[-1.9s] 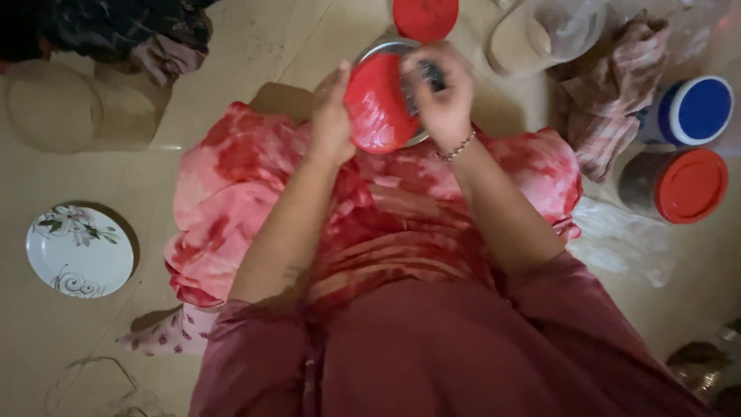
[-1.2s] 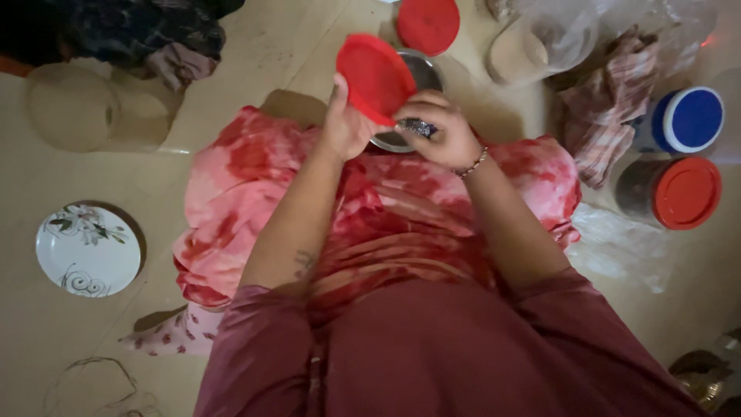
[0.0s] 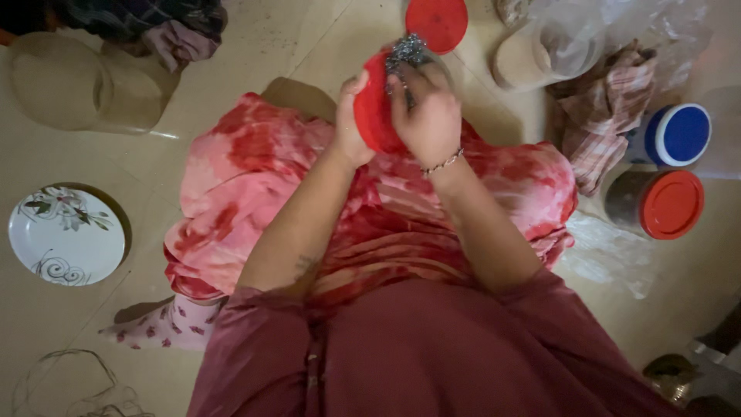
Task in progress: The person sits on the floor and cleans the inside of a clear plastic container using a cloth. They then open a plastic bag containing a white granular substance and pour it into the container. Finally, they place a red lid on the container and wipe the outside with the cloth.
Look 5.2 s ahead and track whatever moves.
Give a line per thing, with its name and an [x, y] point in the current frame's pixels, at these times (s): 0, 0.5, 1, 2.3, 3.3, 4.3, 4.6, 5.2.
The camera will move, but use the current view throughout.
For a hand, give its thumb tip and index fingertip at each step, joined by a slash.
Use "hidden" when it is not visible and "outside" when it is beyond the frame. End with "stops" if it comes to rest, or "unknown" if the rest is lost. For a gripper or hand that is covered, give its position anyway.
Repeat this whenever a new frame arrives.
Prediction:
large red plastic lid: [377, 107] [379, 112] [382, 107] [367, 83] [419, 148] [437, 210] [444, 234] [428, 190]
steel wool scrubber: [405, 58] [398, 62] [415, 99] [453, 85] [409, 80] stops
plaid fringed cloth: [602, 114] [602, 114] [602, 114] [602, 114] hidden [524, 191] [541, 192] [564, 189]
left hand: [360, 71]/[396, 53] [359, 75]/[401, 69] [368, 78]/[404, 61] [332, 58]/[364, 51] [380, 104]/[377, 109] [416, 220]/[443, 241] [425, 226]/[420, 246] [411, 199]/[405, 175]
right hand: [392, 84]/[396, 69] [396, 95]/[392, 77] [429, 137]/[418, 131] [466, 94]/[460, 83] unknown

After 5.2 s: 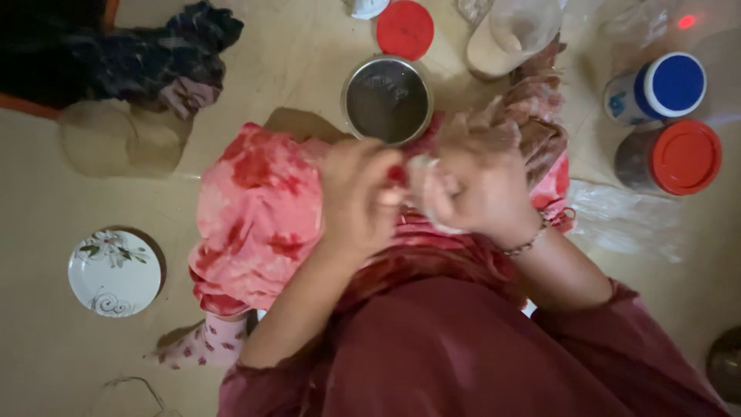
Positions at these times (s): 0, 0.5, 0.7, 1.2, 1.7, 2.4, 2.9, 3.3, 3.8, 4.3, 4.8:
large red plastic lid: [398, 176] [390, 193] [396, 207] [426, 206] [333, 184] [330, 192] [344, 175] [729, 122] [646, 139] [542, 159] [302, 231]
plaid fringed cloth: [498, 145] [472, 149] [469, 168] [472, 171] [440, 177] [419, 169] [452, 181] [581, 201] [738, 170] [360, 317] [303, 202]
left hand: [380, 185]/[378, 167] [347, 173]/[374, 180] [313, 160]/[344, 204] [341, 147]/[362, 178] [304, 224]/[311, 111] [333, 246]/[314, 131] [385, 219]/[311, 131] [495, 235]/[424, 136] [737, 131]/[735, 50] [331, 297]/[293, 217] [292, 230]/[270, 213]
right hand: [439, 176]/[455, 179] [432, 219]/[434, 187] [472, 244]/[465, 193] [443, 197]/[467, 187] [436, 231]/[435, 211] [365, 172]/[354, 132] [406, 240]/[399, 217] [469, 152]/[448, 143] outside [454, 233]/[456, 212] [313, 285]/[315, 277]

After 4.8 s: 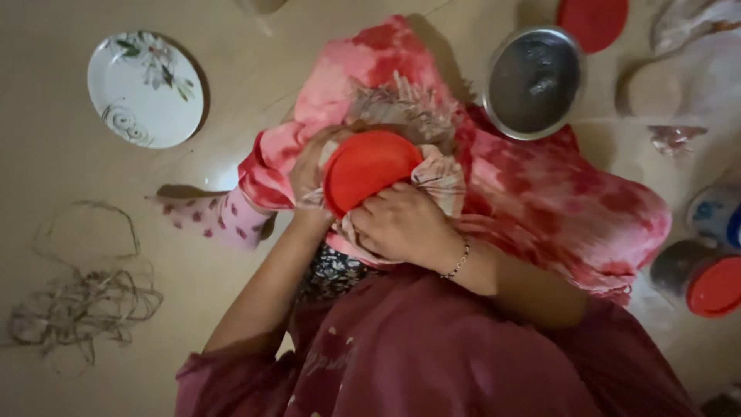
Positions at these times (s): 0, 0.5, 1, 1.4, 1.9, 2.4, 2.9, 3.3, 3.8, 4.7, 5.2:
large red plastic lid: [373, 171] [372, 177] [356, 140] [350, 144] [379, 160] [387, 152] [379, 145] [378, 150] [390, 163] [347, 125] [356, 117]
plaid fringed cloth: [417, 151] [341, 130] [376, 141] [380, 149] [392, 190] [386, 210] [373, 201] [397, 206] [394, 216] [370, 206] [367, 202]
left hand: [359, 164]/[346, 135] [306, 147]/[316, 105] [300, 141]/[334, 117] [339, 145]/[333, 118] [340, 139]/[336, 111] [343, 140]/[345, 113] [334, 145]/[349, 119] [344, 154]/[347, 118] [348, 149]/[350, 118] [333, 137]/[342, 146] [315, 132]/[336, 133]
right hand: [359, 231]/[365, 225] [388, 237]/[382, 221] [344, 212]/[335, 187] [369, 161]/[379, 130] [376, 231]/[384, 217] [410, 207]/[419, 189] [379, 208]/[360, 188] [400, 150]/[406, 130] [421, 221]/[421, 202] [360, 148]/[367, 130] [375, 174]/[376, 182]

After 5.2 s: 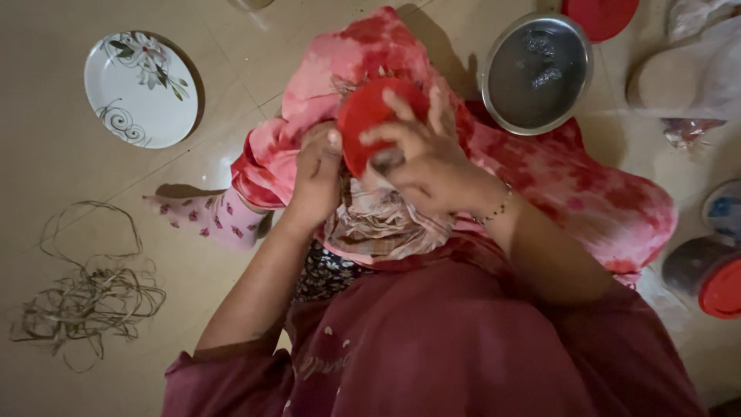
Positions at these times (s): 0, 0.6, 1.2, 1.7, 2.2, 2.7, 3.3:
large red plastic lid: [380, 122] [361, 139] [372, 130] [472, 174] [702, 119] [710, 95] outside
plaid fringed cloth: [384, 211] [383, 212] [394, 215] [425, 230] [464, 211] [432, 197] [432, 197]
clear container with white granules: [690, 79] [690, 79] [690, 79] [690, 79] [690, 79] [690, 79] [690, 104]
left hand: [336, 136]/[357, 136] [343, 142]/[354, 132] [308, 138]/[333, 103] [423, 180]/[437, 163] [405, 172]/[398, 126] [376, 171]/[372, 127] [392, 175]/[377, 121]
right hand: [394, 182]/[395, 190] [378, 137]/[396, 123] [475, 254]/[459, 254] [469, 268]/[499, 220] [647, 140]/[739, 96] [668, 101]/outside [677, 136]/outside

